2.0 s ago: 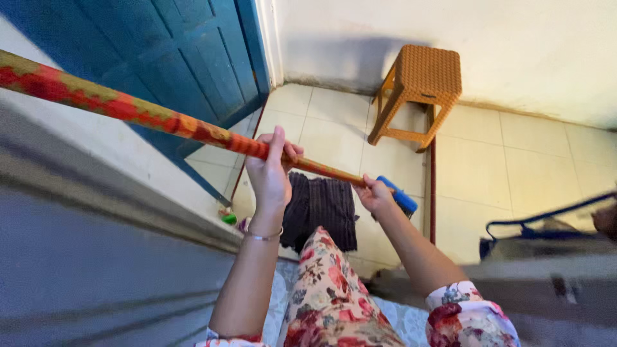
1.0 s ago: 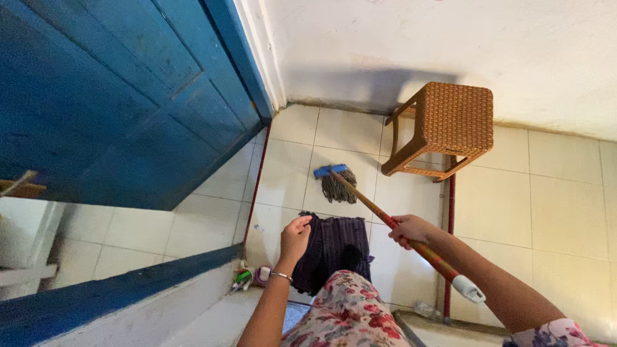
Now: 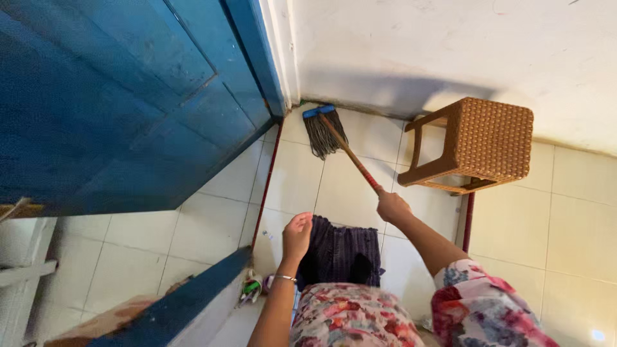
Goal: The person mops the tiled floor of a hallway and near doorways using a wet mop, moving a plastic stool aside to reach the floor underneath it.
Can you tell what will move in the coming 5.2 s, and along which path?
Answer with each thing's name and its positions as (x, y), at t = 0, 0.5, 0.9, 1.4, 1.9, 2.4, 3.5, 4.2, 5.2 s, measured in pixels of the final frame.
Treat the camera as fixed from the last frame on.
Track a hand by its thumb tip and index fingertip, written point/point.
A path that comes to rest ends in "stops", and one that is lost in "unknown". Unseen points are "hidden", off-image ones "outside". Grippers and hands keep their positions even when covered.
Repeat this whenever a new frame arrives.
string mop with orange handle and blue head: (354, 159) (401, 213) (384, 153) (379, 169) (375, 165) (323, 198) (300, 179) (305, 175) (318, 200)
left hand: (310, 219)/(310, 215) (326, 200)/(326, 196) (322, 214)/(320, 210) (394, 221)/(372, 196) (436, 204)/(426, 219) (361, 235)/(356, 258) (313, 211)/(304, 240) (330, 220)/(325, 242) (332, 201)/(324, 222)
right hand: (384, 202)/(379, 187) (450, 257)/(439, 243) (408, 188)/(413, 174) (405, 197)/(403, 198) (359, 176)/(362, 180) (294, 216)/(298, 215) (273, 199)/(275, 198) (281, 198)/(284, 197) (299, 204)/(303, 204)

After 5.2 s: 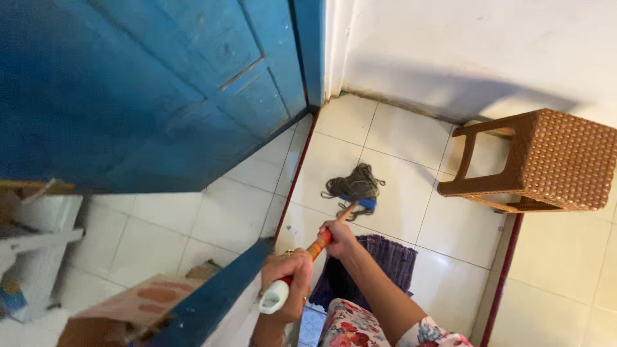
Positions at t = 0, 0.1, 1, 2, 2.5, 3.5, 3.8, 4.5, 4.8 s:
string mop with orange handle and blue head: (328, 233) (339, 213) (376, 267) (421, 283) (493, 286) (565, 344) (510, 299) (566, 252) (571, 277)
left hand: (309, 260)/(302, 278) (308, 257)/(300, 273) (336, 275)/(326, 283) (433, 288)/(408, 289) outside/(511, 338) outside/(559, 330) (580, 342)/(554, 331) (610, 325)/(589, 306) outside/(603, 315)
right hand: (321, 225)/(325, 225) (322, 214)/(326, 215) (356, 244)/(359, 246) (376, 245)/(378, 248) (439, 244)/(438, 246) (484, 296)/(455, 280) (482, 259)/(477, 257) (496, 214)/(497, 221) (503, 239)/(504, 246)

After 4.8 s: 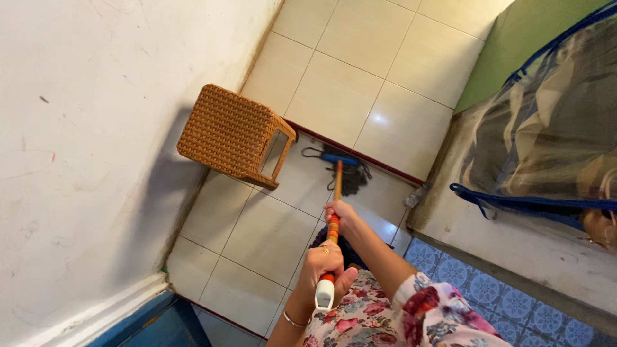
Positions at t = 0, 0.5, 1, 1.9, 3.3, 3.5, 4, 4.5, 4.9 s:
string mop with orange handle and blue head: (337, 198) (330, 195) (353, 212) (334, 208) (343, 103) (340, 72) (355, 38) outside outside
left hand: (356, 271)/(331, 279) (322, 255)/(310, 267) (352, 268)/(331, 276) (346, 281)/(322, 287) (438, 178)/(406, 193) (457, 132)/(421, 148) (434, 52)/(410, 73) outside outside
right hand: (323, 206)/(329, 206) (315, 204)/(320, 202) (339, 213)/(345, 213) (317, 215)/(324, 215) (329, 109)/(338, 115) (328, 89)/(338, 91) (354, 65)/(361, 71) (332, 34)/(336, 40) (306, 28)/(309, 27)

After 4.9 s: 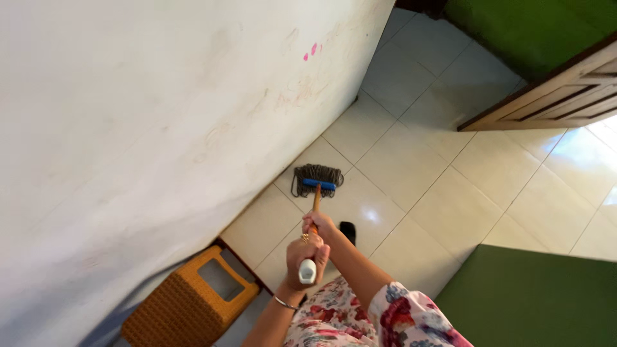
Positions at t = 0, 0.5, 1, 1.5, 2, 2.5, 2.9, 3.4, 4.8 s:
string mop with orange handle and blue head: (315, 210) (337, 177) (334, 189) (359, 153) (303, 221) outside outside (217, 306) (297, 280)
left hand: (328, 244)/(314, 259) (370, 179)/(358, 188) (356, 235)/(341, 254) (365, 185)/(360, 198) (296, 288)/(291, 306) outside outside outside outside
right hand: (306, 216)/(308, 218) (326, 179)/(332, 182) (319, 204)/(327, 208) (354, 151)/(358, 159) (301, 232)/(301, 234) outside (225, 322)/(229, 321) (232, 270)/(234, 271) (297, 275)/(299, 273)

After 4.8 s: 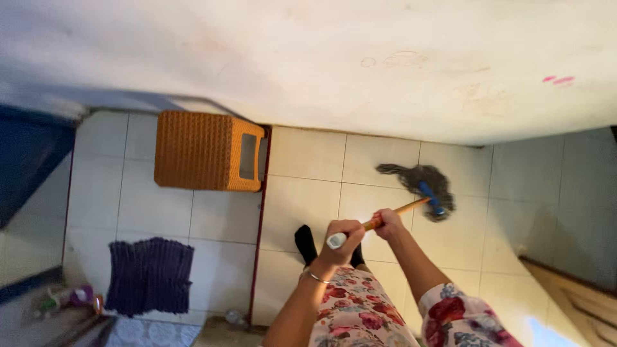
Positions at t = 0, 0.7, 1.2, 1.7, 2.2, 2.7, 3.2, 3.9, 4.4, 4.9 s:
string mop with orange handle and blue head: (397, 212) (284, 156) (371, 174) (342, 165) (467, 192) (498, 141) (465, 127) (445, 160) (434, 149) (431, 133)
left hand: (363, 229)/(354, 239) (268, 179)/(251, 197) (320, 180)/(316, 191) (339, 162)/(313, 172) (456, 197)/(440, 200) (513, 157)/(493, 159) (504, 115)/(493, 122) (522, 124)/(497, 120) (441, 141)/(431, 132) (439, 111)/(424, 116)
right hand: (371, 209)/(376, 210) (264, 163)/(269, 164) (352, 182)/(352, 182) (318, 169)/(321, 172) (425, 192)/(430, 197) (445, 151)/(449, 154) (408, 127)/(411, 130) (397, 140)/(398, 144) (386, 147)/(387, 150) (385, 134)/(384, 135)

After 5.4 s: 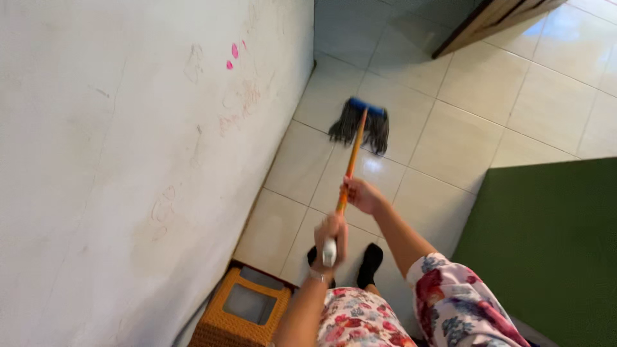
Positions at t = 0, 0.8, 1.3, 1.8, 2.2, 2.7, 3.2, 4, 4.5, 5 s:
string mop with orange handle and blue head: (351, 166) (402, 138) (418, 87) (430, 21) outside outside outside outside outside outside
left hand: (345, 220)/(340, 229) (354, 195)/(350, 179) (380, 122)/(376, 113) (391, 35)/(386, 57) outside outside outside outside (400, 14)/(396, 11) (388, 29)/(384, 24)
right hand: (346, 177)/(346, 182) (430, 185)/(426, 183) (429, 132)/(430, 132) (452, 64)/(450, 60) (446, 25)/(441, 26) outside outside (463, 27)/(461, 23) (466, 38)/(466, 43) (442, 8)/(442, 4)

